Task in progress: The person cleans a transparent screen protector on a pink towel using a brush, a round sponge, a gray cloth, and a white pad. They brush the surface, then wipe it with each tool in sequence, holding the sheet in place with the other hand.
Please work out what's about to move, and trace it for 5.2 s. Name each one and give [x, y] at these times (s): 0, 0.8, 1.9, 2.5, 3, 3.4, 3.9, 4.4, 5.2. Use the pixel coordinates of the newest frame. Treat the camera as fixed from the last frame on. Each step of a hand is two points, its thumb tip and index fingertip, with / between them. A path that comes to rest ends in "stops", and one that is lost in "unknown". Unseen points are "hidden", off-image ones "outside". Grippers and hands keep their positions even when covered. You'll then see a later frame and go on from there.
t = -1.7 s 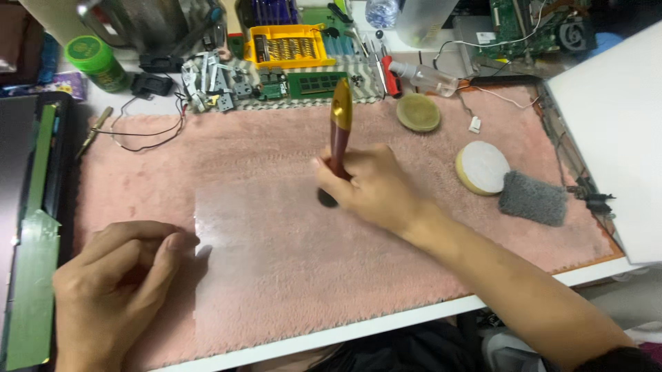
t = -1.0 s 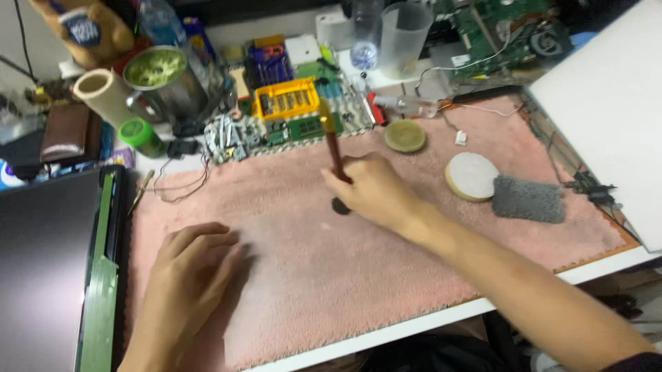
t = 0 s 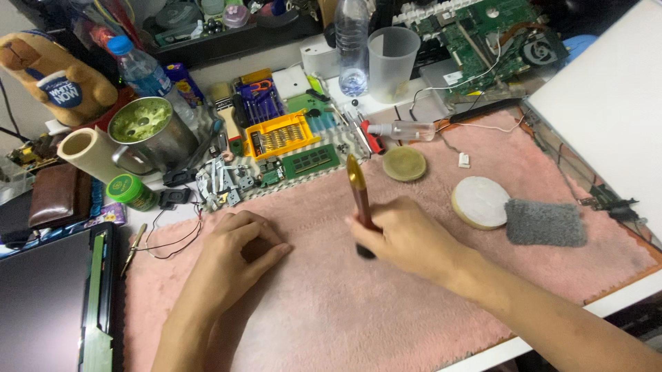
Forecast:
red and gold handled brush: [361, 207] [373, 248] [396, 284] [414, 282] [435, 336] [437, 284] [330, 265] [372, 297] [416, 280]
left hand: [290, 249]/[278, 252] [293, 255]/[286, 250] [297, 266]/[285, 263] [296, 283]/[285, 259] [297, 281]/[286, 260] [318, 311]/[318, 267] [294, 280]/[289, 242] [294, 275]/[288, 233] [294, 279]/[284, 241]
right hand: [344, 224]/[368, 252] [350, 258]/[364, 270] [363, 292]/[374, 299] [375, 295]/[387, 314] [384, 343]/[389, 342] [399, 308]/[404, 306] [325, 281]/[352, 289] [359, 298]/[372, 302] [392, 321]/[389, 325]

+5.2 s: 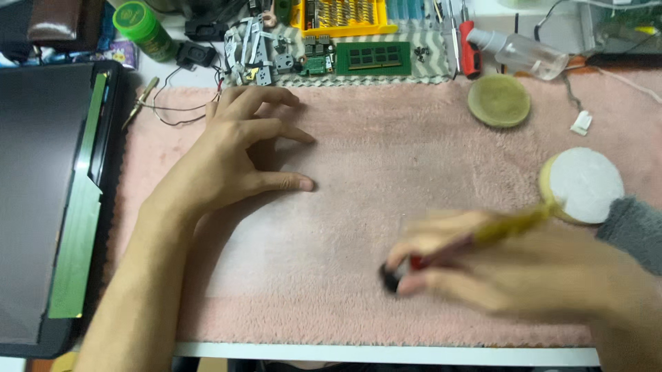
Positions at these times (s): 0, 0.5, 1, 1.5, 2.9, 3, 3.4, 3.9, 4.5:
red and gold handled brush: [455, 248] [485, 223] [490, 213] [519, 139] [548, 101] [534, 115] [528, 125] [533, 90] [485, 118]
right hand: [409, 283]/[400, 282] [407, 246]/[392, 239] [416, 259]/[398, 250] [432, 172]/[423, 168] [459, 134]/[446, 132] [449, 131]/[436, 123] [448, 145]/[432, 139] [467, 131]/[464, 148] [428, 153]/[431, 167]

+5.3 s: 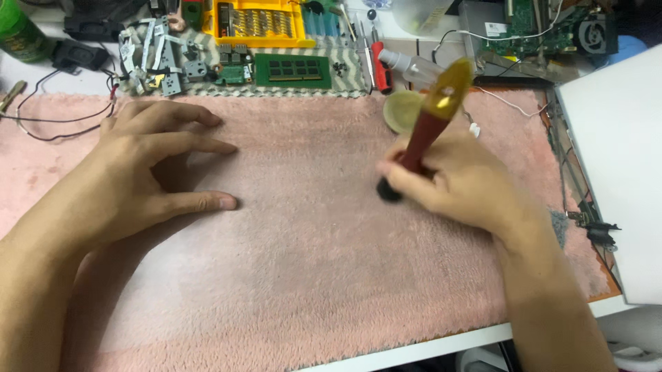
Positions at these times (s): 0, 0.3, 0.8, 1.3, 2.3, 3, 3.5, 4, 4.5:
red and gold handled brush: [421, 139] [415, 160] [428, 167] [416, 218] [495, 272] [509, 221] [588, 141] [264, 84] [161, 103]
left hand: [226, 212]/[230, 155] [226, 212]/[230, 159] [227, 213]/[230, 158] [224, 212]/[231, 155] [231, 213]/[233, 158] [148, 135]/[140, 147] [130, 174]/[121, 176] [128, 197]/[109, 155] [132, 204]/[123, 156]
right hand: [384, 173]/[388, 186] [374, 205]/[376, 220] [364, 194]/[359, 193] [356, 257]/[346, 261] [424, 280]/[412, 264] [458, 226]/[456, 205] [508, 168]/[497, 167] [209, 145]/[201, 131] [149, 157]/[136, 152]

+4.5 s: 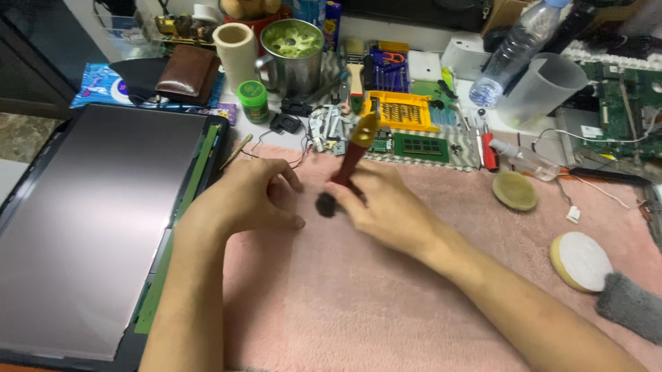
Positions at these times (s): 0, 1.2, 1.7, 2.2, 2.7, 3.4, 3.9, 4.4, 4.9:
red and gold handled brush: [349, 165] [322, 188] [555, 206] [345, 218] [562, 239] [340, 244] [633, 269] [346, 268] [645, 294]
left hand: [297, 229]/[295, 194] [296, 210]/[295, 200] [289, 201]/[278, 211] [290, 205]/[289, 212] [298, 203]/[292, 211] [304, 221]/[312, 200] [302, 223]/[308, 214] stops
right hand: [333, 199]/[323, 194] [303, 207]/[294, 204] [519, 228]/[508, 221] [326, 237]/[319, 239] [525, 255]/[509, 253] [318, 254]/[307, 247] [570, 278]/[562, 264] [323, 283]/[310, 272] [578, 298]/[578, 283]

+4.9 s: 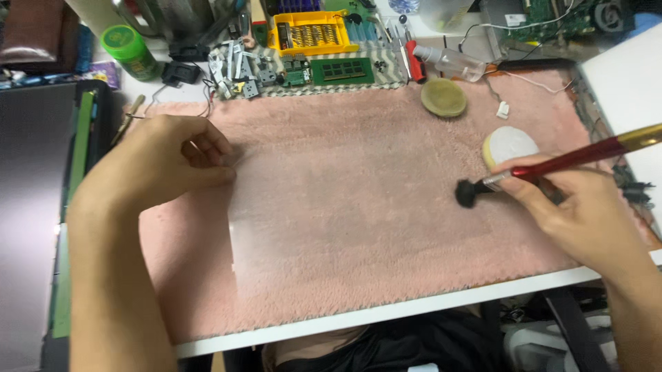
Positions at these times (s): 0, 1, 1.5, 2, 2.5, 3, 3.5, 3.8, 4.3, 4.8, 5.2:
red and gold handled brush: [559, 164] [509, 182] [424, 217] outside [569, 118] [556, 120] stops
gray fuzzy cloth: [551, 189] [551, 189] [551, 189] [551, 189] [551, 189] [562, 182] [470, 166] [531, 116] [534, 122] stops
round olive-yellow sponge: [444, 98] [444, 98] [444, 98] [444, 98] [444, 98] [444, 98] [444, 98] [444, 98] [441, 95] [422, 97] [483, 65]
right hand: [503, 185]/[504, 171] [445, 211]/[430, 195] [388, 239]/[375, 232] [593, 151]/[565, 144] [566, 129]/[569, 108] [552, 184]/[548, 155] [458, 150]/[454, 139] [522, 89]/[525, 81] [424, 109]/[438, 95] [414, 86]/[400, 76] [481, 56]/[475, 41]

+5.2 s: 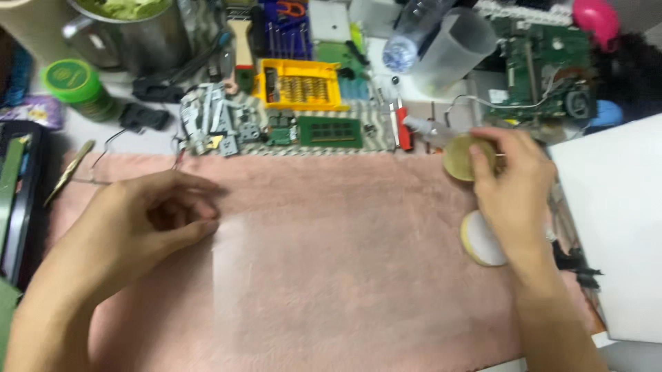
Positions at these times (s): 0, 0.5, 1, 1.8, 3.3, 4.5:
round olive-yellow sponge: [469, 157] [451, 194] [437, 189] [239, 228] [332, 223] [222, 283]
left hand: [210, 232]/[224, 200] [199, 234]/[206, 213] [203, 238]/[200, 206] [209, 231]/[188, 220] [213, 230]/[184, 209] [224, 352]/[218, 227]
right hand: [469, 152]/[465, 136] [453, 183]/[439, 159] [444, 176]/[431, 162] [233, 265]/[233, 221] [343, 244]/[314, 230] [214, 320]/[186, 285]

